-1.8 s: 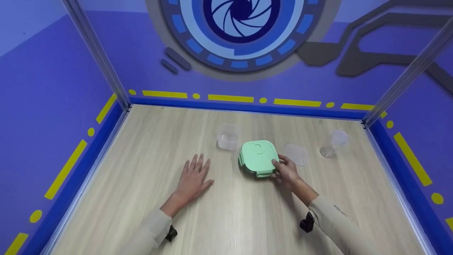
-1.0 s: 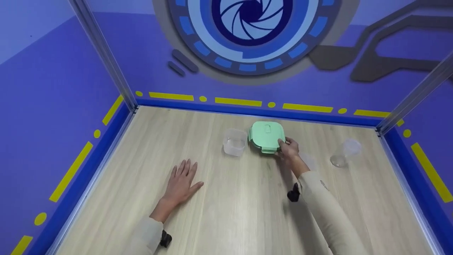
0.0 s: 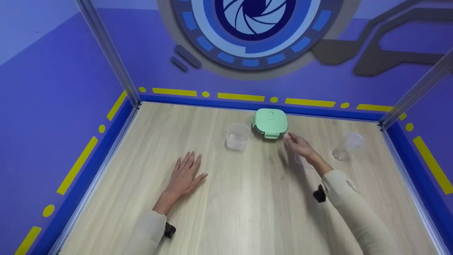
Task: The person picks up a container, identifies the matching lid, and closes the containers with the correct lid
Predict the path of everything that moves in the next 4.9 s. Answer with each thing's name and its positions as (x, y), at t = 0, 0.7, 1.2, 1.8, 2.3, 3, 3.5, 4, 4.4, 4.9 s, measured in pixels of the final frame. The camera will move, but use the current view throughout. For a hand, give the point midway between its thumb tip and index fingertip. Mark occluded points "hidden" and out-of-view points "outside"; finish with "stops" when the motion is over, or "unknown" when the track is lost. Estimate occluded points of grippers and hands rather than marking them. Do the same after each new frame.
clear square plastic container: (238, 137) (238, 137) (238, 137) (238, 137) (239, 135) (240, 135) (240, 137) (253, 166) (259, 171) (260, 173)
left hand: (206, 167) (217, 169) (225, 163) (232, 144) (239, 140) (243, 138) (241, 142) (250, 166) (257, 170) (258, 172)
right hand: (290, 138) (305, 167) (309, 176) (309, 177) (310, 177) (309, 171) (310, 170) (313, 170) (317, 167) (319, 164)

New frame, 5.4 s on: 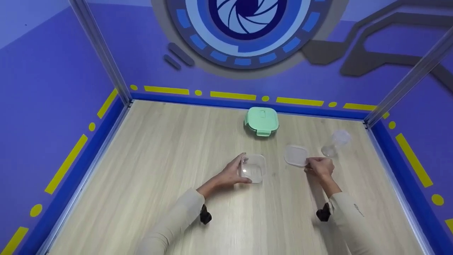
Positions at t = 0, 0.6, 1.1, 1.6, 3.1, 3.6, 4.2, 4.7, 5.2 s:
translucent square lid: (297, 156) (296, 161) (290, 159) (273, 155) (255, 164) (255, 164) (254, 164) (254, 164) (254, 161)
right hand: (309, 162) (307, 161) (301, 162) (286, 161) (269, 164) (266, 168) (264, 168) (264, 168) (268, 166)

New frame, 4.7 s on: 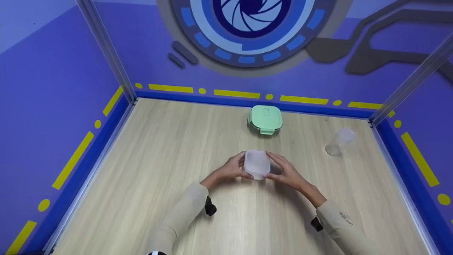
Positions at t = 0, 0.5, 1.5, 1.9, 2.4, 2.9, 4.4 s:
right hand: (267, 166) (271, 163) (265, 160) (266, 162) (259, 164) (256, 165) (254, 170)

